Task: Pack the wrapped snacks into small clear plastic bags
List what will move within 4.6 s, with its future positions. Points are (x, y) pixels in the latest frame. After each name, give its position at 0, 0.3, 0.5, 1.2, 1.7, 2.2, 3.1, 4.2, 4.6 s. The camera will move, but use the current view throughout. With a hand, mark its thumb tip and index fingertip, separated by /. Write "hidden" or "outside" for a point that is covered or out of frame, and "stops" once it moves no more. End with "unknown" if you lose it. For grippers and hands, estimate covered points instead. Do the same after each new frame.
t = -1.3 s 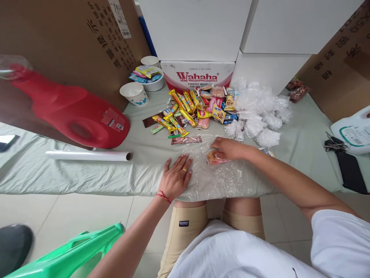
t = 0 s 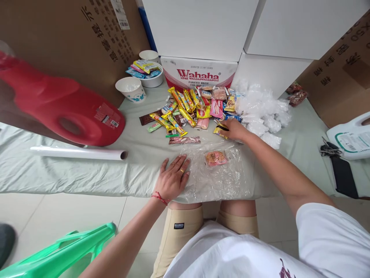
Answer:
pale pink snack packet: (203, 123) (203, 123) (203, 123) (201, 124) (219, 138) (211, 155) (214, 159) (212, 163) (212, 163)
yellow snack packet with black stripe: (221, 130) (224, 137) stops
left hand: (187, 173)/(191, 160) (187, 173)/(192, 160) (187, 173)/(191, 160) (187, 173)/(191, 161) (188, 173)/(192, 161) (180, 162)/(185, 159) (196, 157)/(198, 148) (193, 155)/(195, 146) (187, 159)/(183, 138)
right hand: (219, 134)/(219, 129) (222, 128)/(222, 129) (217, 121)/(213, 120) (199, 124)/(209, 119) (221, 144)/(217, 138) (211, 166)/(208, 151) (219, 164)/(211, 155) (209, 145)/(210, 139) (212, 145)/(210, 144)

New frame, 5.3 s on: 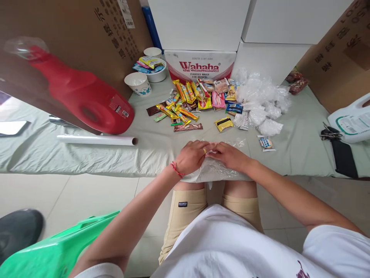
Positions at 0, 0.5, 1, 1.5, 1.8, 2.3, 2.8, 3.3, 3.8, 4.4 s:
pale pink snack packet: (210, 151) (214, 149) (210, 148) (211, 147) (209, 147) (207, 148) (215, 146) (214, 146) (214, 146) hidden
clear plastic sheet: (215, 161) (217, 157) (210, 153) (210, 151) (203, 148) (204, 148) (226, 145) (228, 144) (224, 145) (213, 142)
left hand: (203, 154)/(214, 147) (206, 158)/(212, 155) (200, 155)/(206, 156) (203, 167)/(204, 150) (192, 147)/(193, 149) (192, 143)/(192, 143) (216, 150)/(216, 147) stops
right hand: (215, 158)/(207, 157) (223, 171)/(218, 171) (215, 140)/(213, 142) (215, 139)/(214, 142) (215, 140)/(215, 141) (215, 142)/(214, 143) (229, 127)/(226, 128) (240, 134)/(238, 132) (231, 136)/(232, 134) (216, 141)/(214, 141)

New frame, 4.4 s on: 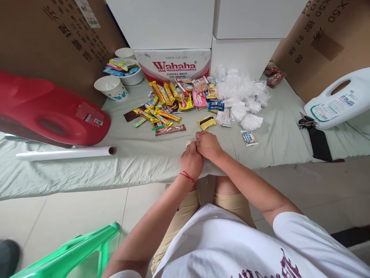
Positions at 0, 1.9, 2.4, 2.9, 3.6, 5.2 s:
clear plastic sheet: (195, 142) (269, 75) stops
paper cup with blue pattern: (112, 88) (112, 88) (112, 89) (162, 99) (193, 127) (276, 53)
right hand: (198, 141)/(197, 141) (275, 75)/(277, 76) unknown

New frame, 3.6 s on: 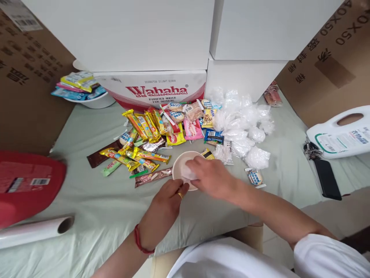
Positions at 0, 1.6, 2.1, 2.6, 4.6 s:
paper cup with blue pattern: (188, 170) (285, 77) stops
white plastic bowl: (95, 98) (95, 98) (94, 97) (92, 123) (290, 109)
bunch of yellow, blue and pink snack packets: (78, 86) (78, 86) (80, 86) (90, 110) (175, 133)
left hand: (183, 190)/(192, 187) (106, 213)/(115, 200) (117, 106)/(101, 90) (100, 129)/(100, 133) (239, 187)/(243, 189)
right hand: (193, 178)/(187, 167) (281, 157)/(278, 154) (265, 196)/(265, 191) unknown

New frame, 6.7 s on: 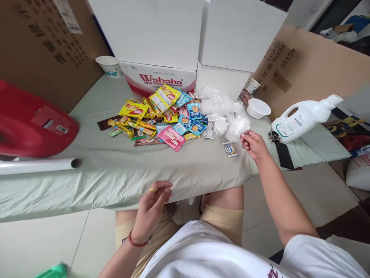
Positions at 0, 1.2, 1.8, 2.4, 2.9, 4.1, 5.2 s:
crumpled clear plastic bag: (238, 129) (194, 161) (197, 168) (192, 167) (188, 167) (191, 172) (187, 169)
left hand: (169, 188)/(171, 186) (191, 161)/(191, 168) (198, 167)/(193, 170) (190, 171)/(187, 169) (186, 170)/(181, 173) (175, 173)/(172, 177) (178, 164)/(176, 167)
right hand: (240, 135)/(244, 136) (201, 175)/(197, 169) (204, 177)/(202, 178) (229, 133)/(232, 126) (218, 129)/(219, 131) (209, 170)/(211, 174) (200, 170)/(200, 170)

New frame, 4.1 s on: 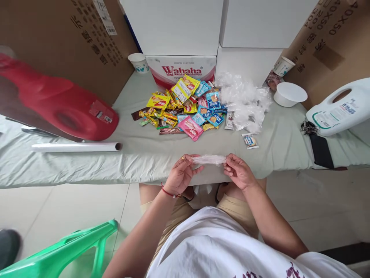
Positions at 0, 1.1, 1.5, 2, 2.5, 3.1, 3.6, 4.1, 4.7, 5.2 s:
crumpled clear plastic bag: (209, 160) (205, 157) (193, 153) (201, 153) (202, 153) (208, 158) (213, 149) (221, 153) (208, 154) (204, 159)
left hand: (194, 159)/(191, 163) (197, 151)/(195, 155) (182, 148)/(179, 152) (187, 154)/(181, 150) (194, 151)/(192, 155) (174, 145)/(173, 147) (193, 155)/(185, 148) (201, 162)/(198, 154) (184, 142)/(184, 146) (181, 154)/(179, 156)
right hand: (227, 159)/(229, 164) (218, 159)/(218, 159) (228, 149)/(226, 154) (215, 150)/(217, 151) (224, 149)/(222, 153) (236, 148)/(239, 149) (198, 154)/(200, 152) (197, 153)/(200, 156) (206, 155)/(208, 160) (211, 166)/(216, 154)

